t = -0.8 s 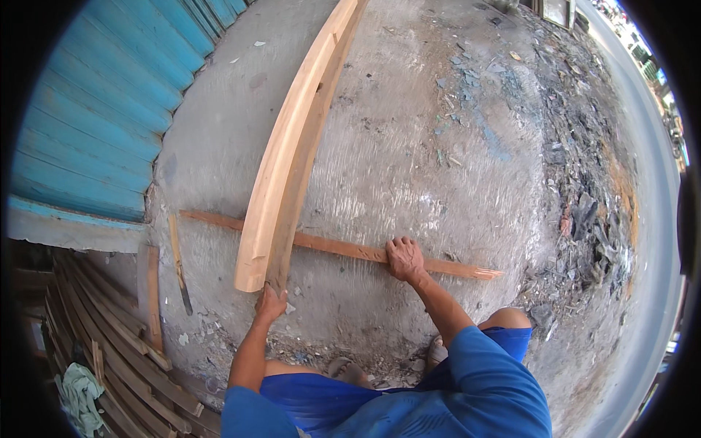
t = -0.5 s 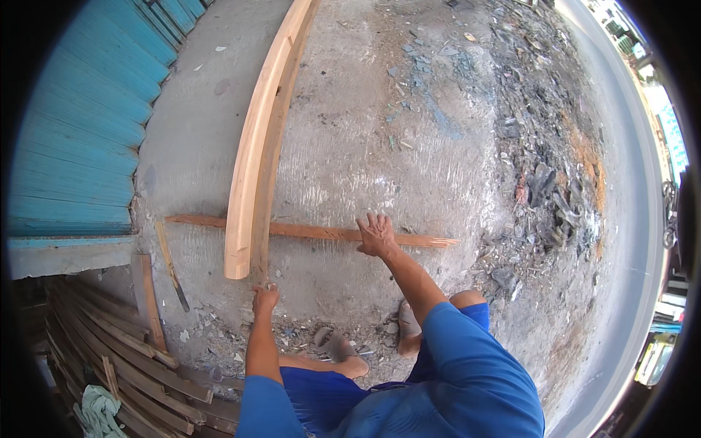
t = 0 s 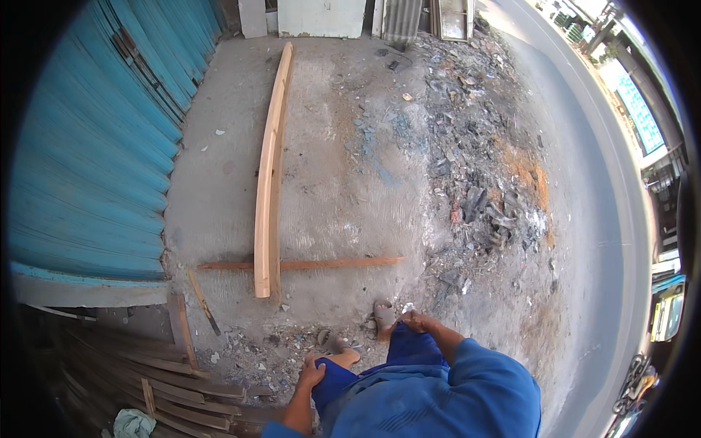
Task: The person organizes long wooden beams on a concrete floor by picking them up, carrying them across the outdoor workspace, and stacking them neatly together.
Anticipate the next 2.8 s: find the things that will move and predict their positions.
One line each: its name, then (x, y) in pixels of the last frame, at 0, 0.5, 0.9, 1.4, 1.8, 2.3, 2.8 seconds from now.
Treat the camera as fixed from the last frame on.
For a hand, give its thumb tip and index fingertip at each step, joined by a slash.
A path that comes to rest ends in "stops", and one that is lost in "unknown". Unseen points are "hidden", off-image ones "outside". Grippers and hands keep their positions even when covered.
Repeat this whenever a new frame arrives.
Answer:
left hand: (325, 364)/(314, 356) (297, 370)/(301, 369) (368, 411)/(369, 412) (417, 412)/(416, 413) (431, 429)/(426, 425) outside/(472, 437) (511, 433)/(509, 428)
right hand: (406, 321)/(407, 320) (363, 310)/(368, 306) (361, 321)/(363, 313) (400, 319)/(401, 308) (386, 366)/(385, 357) (405, 431)/(398, 425) outside

